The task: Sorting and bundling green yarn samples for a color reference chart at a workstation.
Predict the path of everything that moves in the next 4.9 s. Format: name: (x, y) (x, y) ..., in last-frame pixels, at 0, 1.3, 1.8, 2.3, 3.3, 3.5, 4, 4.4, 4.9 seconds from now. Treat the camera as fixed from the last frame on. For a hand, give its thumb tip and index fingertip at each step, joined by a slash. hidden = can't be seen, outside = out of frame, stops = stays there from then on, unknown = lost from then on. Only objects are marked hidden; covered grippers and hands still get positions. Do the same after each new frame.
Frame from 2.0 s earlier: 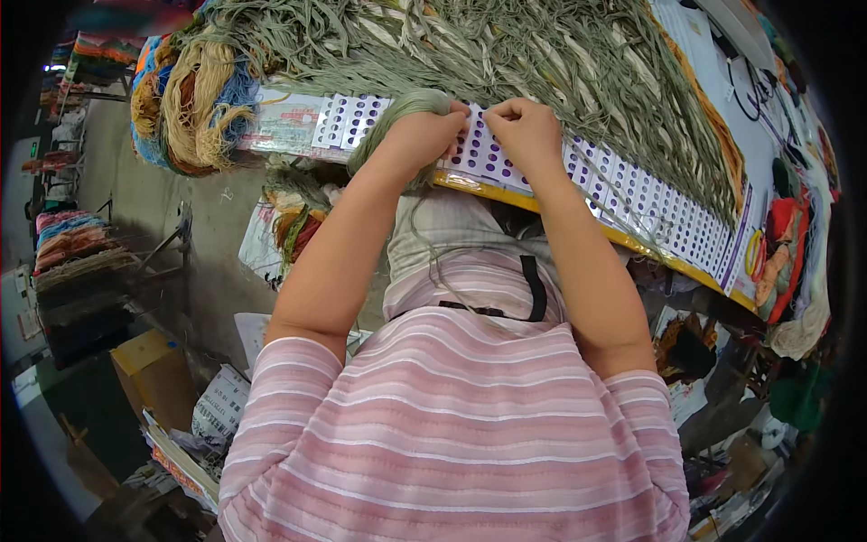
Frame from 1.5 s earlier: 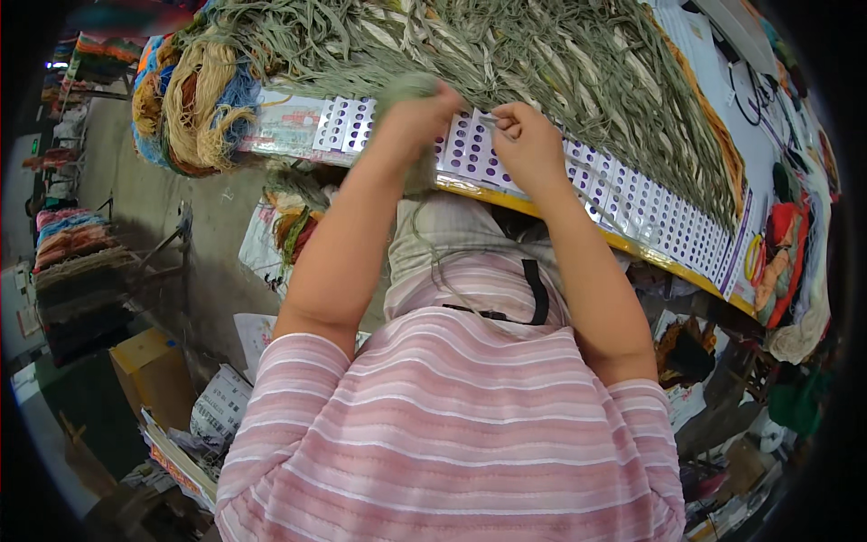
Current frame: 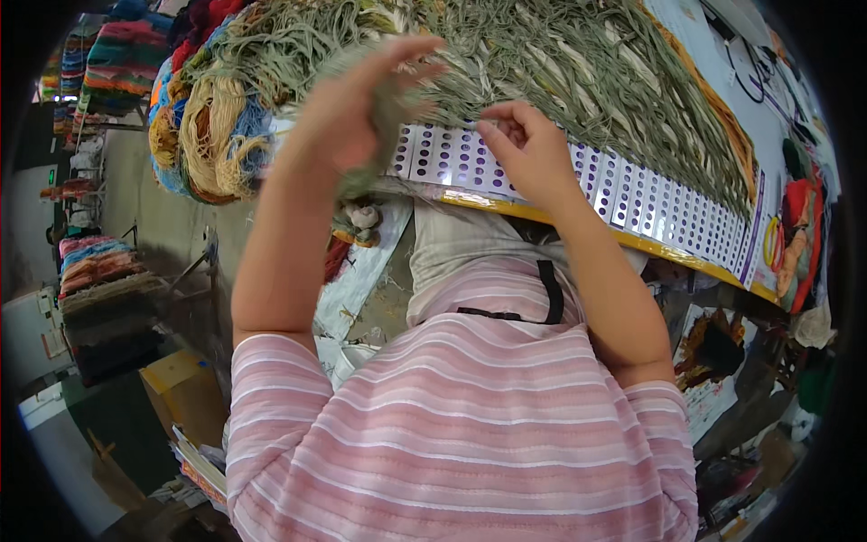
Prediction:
green yarn bundle: (379, 115) (406, 137) (404, 133) (253, 202) (110, 245) (72, 167) (212, 21) (388, 125) (393, 120)
green yarn strand: hidden (470, 168) (475, 163) (517, 190) (601, 172) (618, 179) (635, 201) (610, 169) (610, 181)
left hand: (388, 40)/(421, 37) (443, 153)/(491, 127) (447, 149)/(489, 139) (186, 178)/(189, 157) (45, 233)/(42, 228) unknown
right hand: (479, 139)/(487, 125) (495, 172)/(475, 174) (500, 179)/(478, 187) unknown

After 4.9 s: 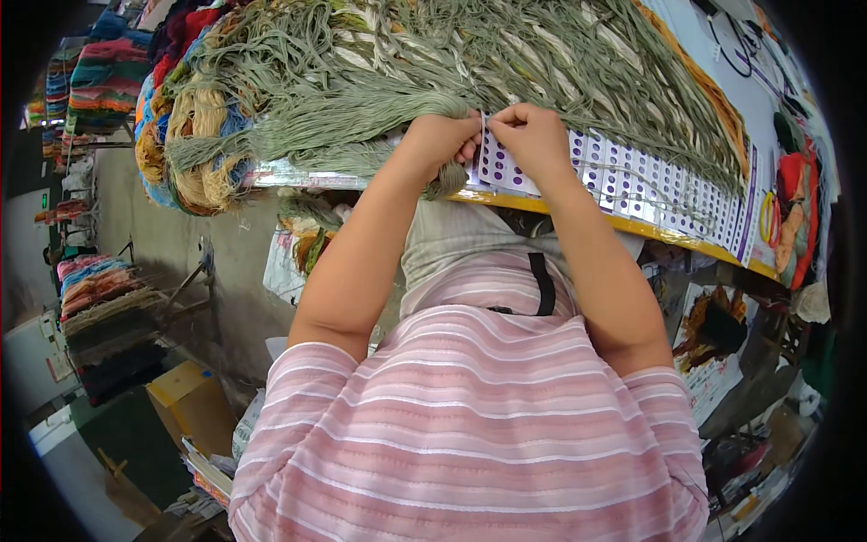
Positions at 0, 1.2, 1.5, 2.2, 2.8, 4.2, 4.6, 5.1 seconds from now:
green yarn bundle: (373, 118) (378, 92) (331, 102) (323, 98) (273, 61) (416, 169) (388, 139) (388, 135)
green yarn strand: (596, 165) (488, 113) (422, 83) (395, 70) (367, 63) hidden hidden hidden
green yarn strand: hidden hidden hidden hidden hidden (448, 138) (457, 176) (456, 169)
left hand: (482, 121)/(482, 139) (438, 87)/(430, 92) (321, 7)/(308, 20) (287, 6)/(280, 23) outside (416, 123)/(477, 109) (431, 136)/(465, 118) (427, 137)/(466, 121)
right hand: (497, 125)/(496, 126) (512, 132)/(506, 112) (504, 131)/(497, 111) (499, 130)/(496, 118) (494, 132)/(488, 112) (467, 148)/(452, 154) (471, 159)/(454, 168) (472, 163)/(452, 164)

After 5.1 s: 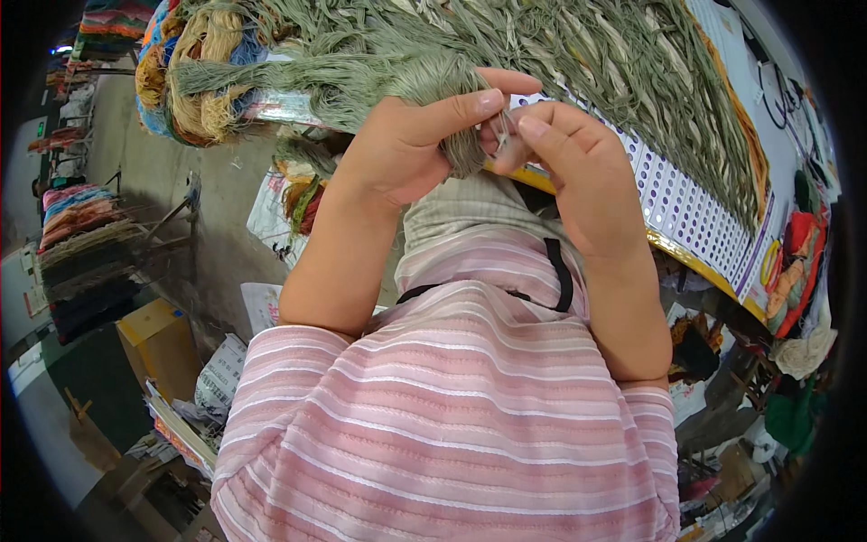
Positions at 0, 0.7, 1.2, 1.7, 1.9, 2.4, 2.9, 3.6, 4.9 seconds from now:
green yarn bundle: (433, 79) (445, 124) (294, 56) (226, 26) (346, 3) (434, 49) (387, 39) (470, 35) (508, 102)
green yarn strand: (504, 133) (508, 115) (602, 104) (580, 123) (643, 95) (647, 175) (633, 168) (639, 188) hidden
left hand: (482, 90)/(521, 85) (460, 69)/(526, 80) (203, 8)/(212, 10) outside (453, 8)/(465, 11) (532, 102)/(530, 108) (473, 36)/(467, 40) (544, 98)/(538, 94) (530, 58)/(585, 78)
right hand: (525, 130)/(501, 126) (493, 159)/(490, 150) (798, 224)/(798, 218) unknown

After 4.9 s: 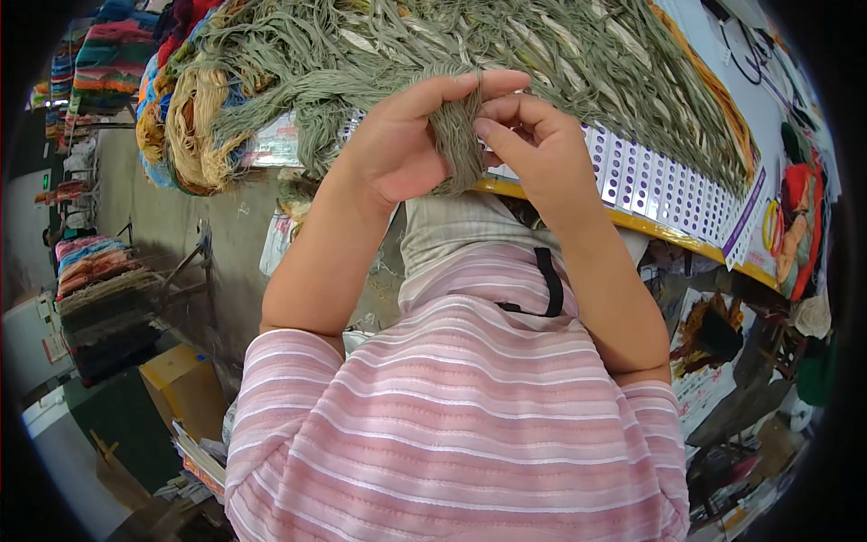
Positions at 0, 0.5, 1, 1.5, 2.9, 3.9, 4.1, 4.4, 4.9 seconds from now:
green yarn bundle: (454, 122) (430, 121) (416, 93) (411, 97) (413, 77) (437, 68) (417, 74) (287, 88) (211, 43)
green yarn strand: hidden (483, 128) (488, 129) (490, 132) (484, 98) (504, 75) (505, 89) (547, 89) (610, 99)
left hand: (464, 78)/(523, 83) (439, 83)/(485, 80) (459, 115)/(476, 71) (441, 128)/(477, 83) (437, 119)/(490, 73) (444, 107)/(498, 67) (408, 86)/(397, 109) (195, 57)/(187, 75) outside
right hand: (486, 128)/(478, 120) (505, 127)/(496, 126) (512, 130)/(503, 130) (525, 127)/(507, 128) (502, 116)/(494, 97) (502, 89)/(490, 86) (560, 81)/(548, 97) (791, 171)/(786, 176) (824, 187)/(819, 167)

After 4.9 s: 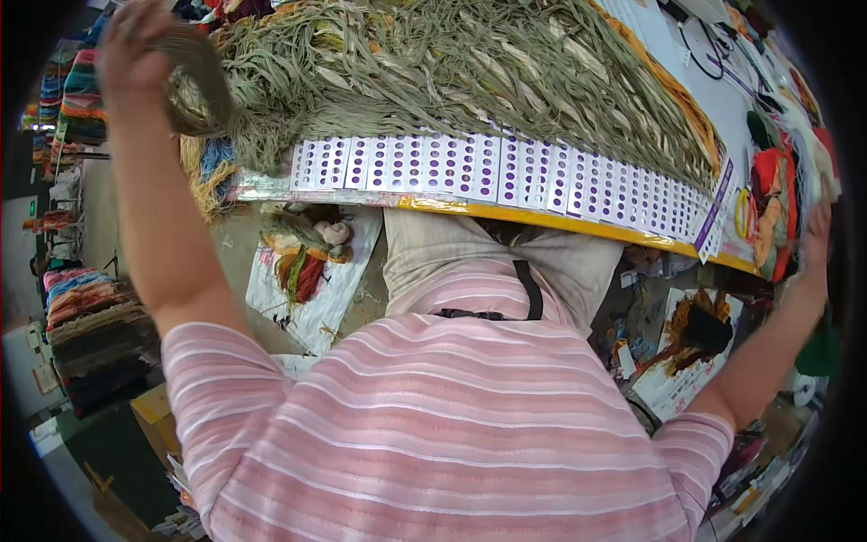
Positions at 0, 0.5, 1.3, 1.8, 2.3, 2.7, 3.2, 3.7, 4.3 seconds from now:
green yarn bundle: (203, 75) (383, 91) (384, 86) (404, 88) (344, 69) (318, 52) (446, 119) (414, 117) (419, 133)
green yarn strand: (583, 115) (601, 176) (574, 160) (575, 164) (429, 82) (406, 70) hidden hidden hidden
left hand: (138, 20)/(136, 28) (469, 141)/(478, 144) (388, 87)/(398, 89) (487, 132)/(479, 126) outside outside (452, 70)/(502, 82) (408, 64)/(453, 59) (412, 84)/(456, 72)
right hand: (802, 176)/(796, 156) (503, 143)/(506, 143) (505, 151)/(506, 143) (513, 144)/(518, 132) (504, 154)/(505, 127) (504, 153)/(504, 128) (474, 134)/(475, 117) (447, 75)/(439, 71) (475, 90)/(472, 86)

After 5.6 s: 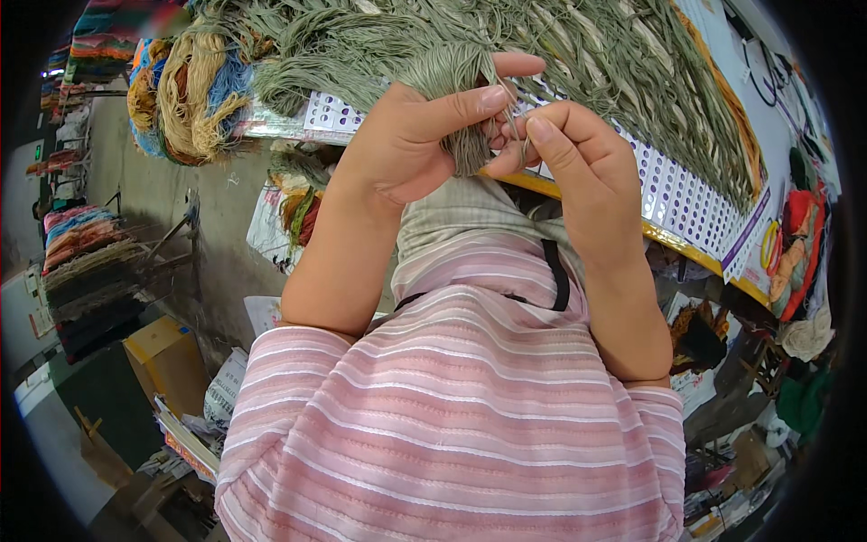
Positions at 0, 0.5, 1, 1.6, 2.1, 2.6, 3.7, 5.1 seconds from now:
green yarn bundle: (447, 75) (449, 74) (449, 73) (442, 65) (334, 58) (230, 43) (461, 41) (514, 62)
green yarn strand: (515, 129) (520, 114) (523, 114) (515, 96) (600, 70) (589, 110) (656, 149) hidden
left hand: (493, 92)/(524, 67) (496, 98)/(526, 66) (492, 98)/(525, 65) (498, 81)/(509, 44) (272, 31)/(278, 39) outside/(148, 3) (522, 76)/(521, 80) (543, 16)/(574, 36)
right hand: (538, 123)/(516, 136) (535, 129)/(526, 129) (542, 126)/(531, 117) (504, 115)/(507, 118) (787, 183)/(780, 176) unknown

